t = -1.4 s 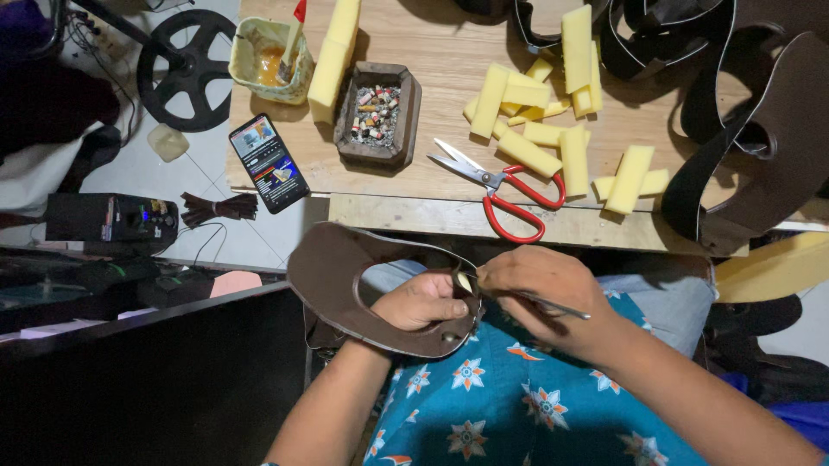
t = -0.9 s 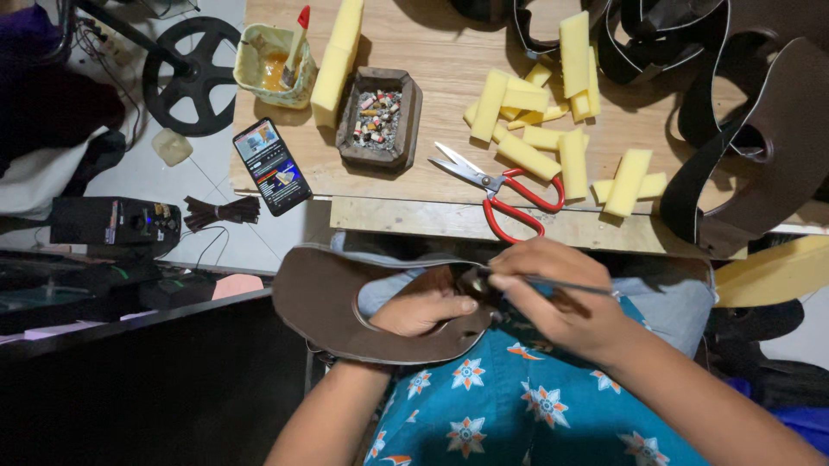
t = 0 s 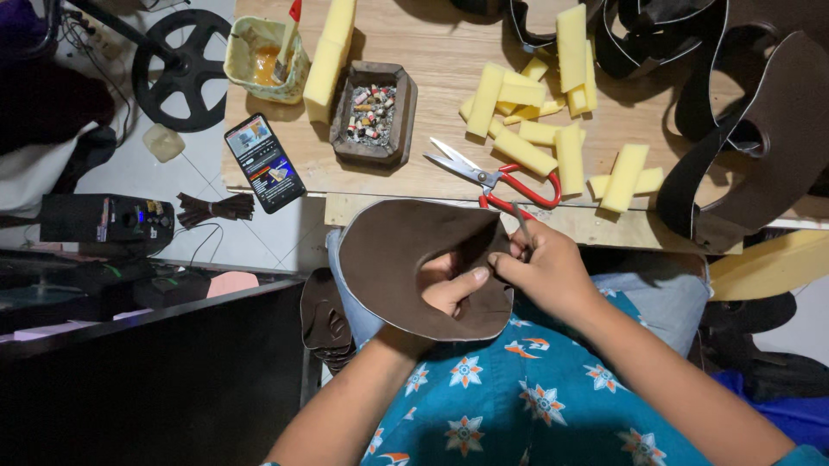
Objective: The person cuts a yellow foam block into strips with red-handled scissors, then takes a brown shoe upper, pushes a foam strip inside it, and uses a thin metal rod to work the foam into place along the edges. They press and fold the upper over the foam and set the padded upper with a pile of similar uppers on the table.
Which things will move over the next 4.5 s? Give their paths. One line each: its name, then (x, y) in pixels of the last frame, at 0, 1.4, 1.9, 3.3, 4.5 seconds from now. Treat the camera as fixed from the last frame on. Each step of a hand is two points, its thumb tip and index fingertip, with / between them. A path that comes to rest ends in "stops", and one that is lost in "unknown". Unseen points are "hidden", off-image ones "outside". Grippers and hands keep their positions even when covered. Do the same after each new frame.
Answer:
brown leather shoe upper: (395, 265) (402, 335) (404, 339) (410, 344) (390, 349)
thin metal rod: (522, 227) (544, 249) (575, 248) (532, 278) (523, 304)
left hand: (484, 273)/(498, 249) (442, 283)/(461, 245) (423, 255)/(432, 233) (442, 240)/(451, 253) (438, 244)/(437, 229)
right hand: (494, 261)/(515, 254) (522, 250)/(511, 248) (533, 245)/(520, 245) (511, 272)/(496, 257) (496, 301)/(488, 291)

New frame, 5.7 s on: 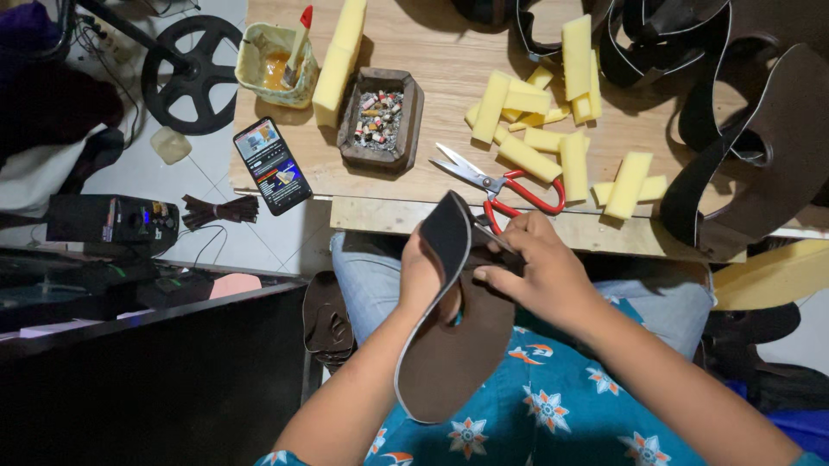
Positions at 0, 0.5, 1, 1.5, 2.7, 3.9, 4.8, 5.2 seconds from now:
brown leather shoe upper: (451, 330) (449, 333) (463, 337) (482, 291) (578, 240) (454, 337) (503, 172) (500, 184)
thin metal rod: (496, 239) (494, 240) (504, 233) hidden (694, 229) (521, 230) (619, 217) (608, 223)
left hand: (457, 232)/(454, 218) (459, 244)/(458, 241) (479, 250)/(474, 234) (474, 246)/(477, 232) (485, 243)/(478, 238) (483, 244)/(491, 242) (510, 238)/(522, 182) (514, 246)/(526, 210)
right hand: (487, 271)/(502, 250) (493, 261)/(518, 252) (493, 259)/(502, 257) (504, 273)/(515, 257) (518, 237)/(520, 218) (499, 262)/(494, 246) (548, 240)/(546, 199) (531, 265)/(538, 249)

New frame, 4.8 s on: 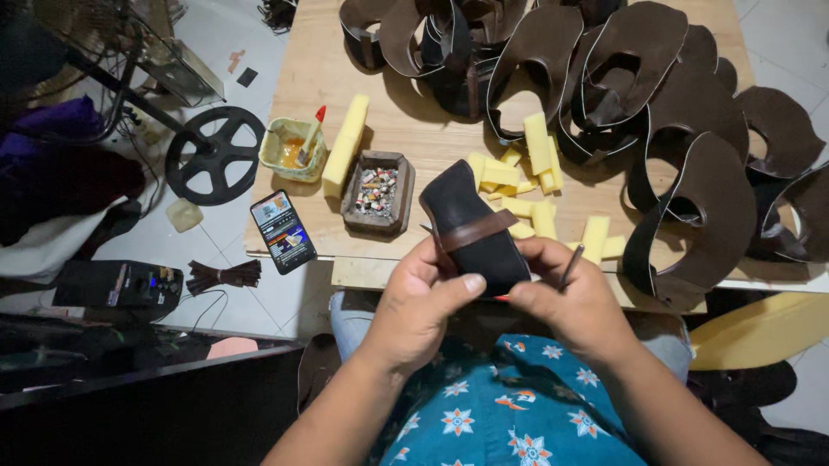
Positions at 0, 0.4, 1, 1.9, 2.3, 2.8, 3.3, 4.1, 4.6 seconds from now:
brown leather shoe upper: (473, 230) (473, 241) (478, 240) (457, 272) (514, 300) (416, 350) (459, 379) (447, 399) (442, 396)
thin metal rod: (571, 267) (566, 273) (583, 283) (548, 268) (517, 282) (482, 298) (519, 289) (498, 299) (502, 297)
left hand: (477, 282)/(487, 238) (485, 291)/(495, 261) (489, 313)/(495, 283) (457, 303)/(458, 296) (427, 292)/(429, 270) (450, 298)/(449, 271) (465, 302)/(436, 290) (470, 325)/(477, 312) (468, 323)/(477, 307)
right hand: (516, 287)/(513, 253) (505, 311)/(511, 297) (526, 294)/(524, 260) (500, 298)/(495, 300) (496, 315)/(490, 302) (491, 315)/(493, 298) (492, 310)/(488, 310) (499, 315)/(506, 308) (491, 318)/(494, 310)

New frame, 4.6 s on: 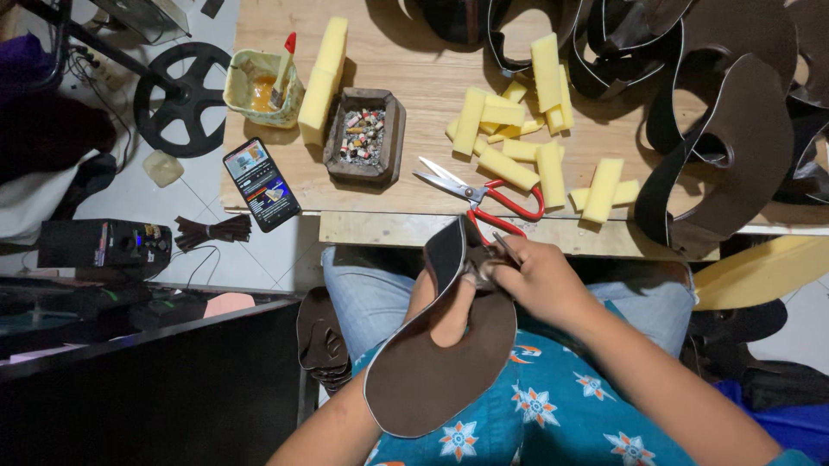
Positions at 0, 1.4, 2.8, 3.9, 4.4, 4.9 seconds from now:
brown leather shoe upper: (443, 352) (466, 358) (438, 339) (448, 342) (445, 339) (455, 342)
left hand: (469, 278)/(479, 261) (464, 261)/(471, 249) (441, 247)/(448, 256) (471, 267)/(476, 253) (462, 256)/(472, 264) (466, 271)/(477, 260)
right hand: (493, 271)/(497, 262) (486, 283)/(490, 268) (484, 282)/(490, 259) (481, 280)/(481, 267) (482, 271)/(503, 269) (482, 260)/(503, 233)

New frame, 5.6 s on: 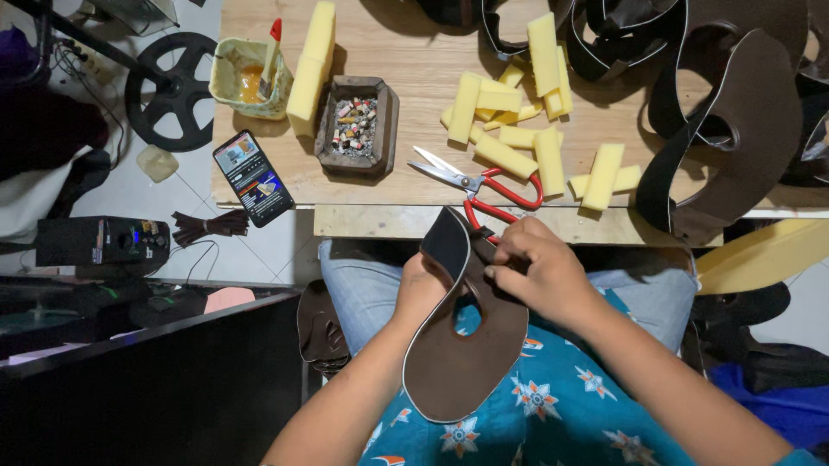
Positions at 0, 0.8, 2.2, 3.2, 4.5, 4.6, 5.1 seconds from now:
brown leather shoe upper: (460, 339) (440, 350) (440, 349) (393, 368) (389, 372) (387, 371) (404, 354)
thin metal rod: (499, 252) (562, 243) (548, 256) (551, 343) (552, 349) (562, 345) (626, 306)
left hand: (464, 252)/(463, 258) (463, 249)/(469, 238) (459, 246)/(460, 248) (459, 271)/(466, 268) (460, 283)/(466, 275) (462, 282)/(467, 273) (459, 250)/(467, 241)
right hand: (493, 274)/(505, 259) (553, 245)/(540, 251) (544, 253)/(527, 261) (522, 342)/(525, 330) (523, 348)/(522, 338) (528, 342)/(529, 333) (552, 289)/(543, 286)

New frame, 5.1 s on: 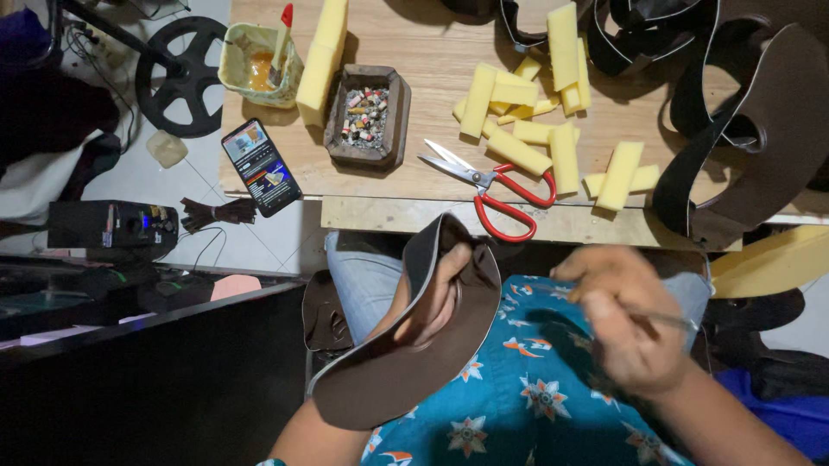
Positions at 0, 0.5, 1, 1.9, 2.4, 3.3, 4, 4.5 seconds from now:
brown leather shoe upper: (408, 352) (449, 333) (444, 339) (489, 280) (565, 254) (413, 236) (432, 241) (435, 242)
thin metal rod: (641, 315) (515, 248) (522, 242) hidden hidden (536, 233) (548, 208) (558, 203)
left hand: (468, 248)/(476, 239) (468, 243)/(471, 242) (481, 244)/(480, 249) (480, 243)/(484, 234) (486, 249)/(481, 236) (468, 237)/(475, 222) (508, 217)/(510, 215) (514, 209)/(519, 209)
right hand: (564, 293)/(554, 290) (493, 267)/(527, 266) (495, 262)/(505, 257) (496, 260)/(509, 245) (501, 245)/(499, 219) (503, 264)/(509, 242) (523, 235)/(534, 214) (524, 221)/(536, 207)

